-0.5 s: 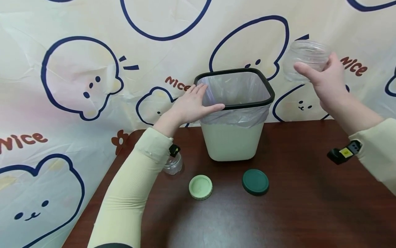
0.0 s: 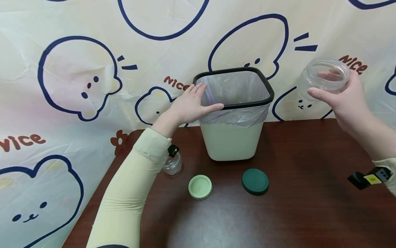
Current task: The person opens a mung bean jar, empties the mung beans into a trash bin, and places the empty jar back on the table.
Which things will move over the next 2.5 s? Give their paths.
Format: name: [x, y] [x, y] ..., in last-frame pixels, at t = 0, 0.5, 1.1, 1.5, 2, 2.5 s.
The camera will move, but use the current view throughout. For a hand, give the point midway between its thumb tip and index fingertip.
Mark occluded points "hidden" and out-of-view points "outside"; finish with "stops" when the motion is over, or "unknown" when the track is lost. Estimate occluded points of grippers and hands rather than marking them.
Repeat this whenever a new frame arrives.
clear plastic jar: [322, 79] [314, 114] [295, 141] [290, 148] [287, 153] [287, 153]
right hand: [316, 77] [307, 110] [290, 139] [285, 146] [282, 152] [282, 152]

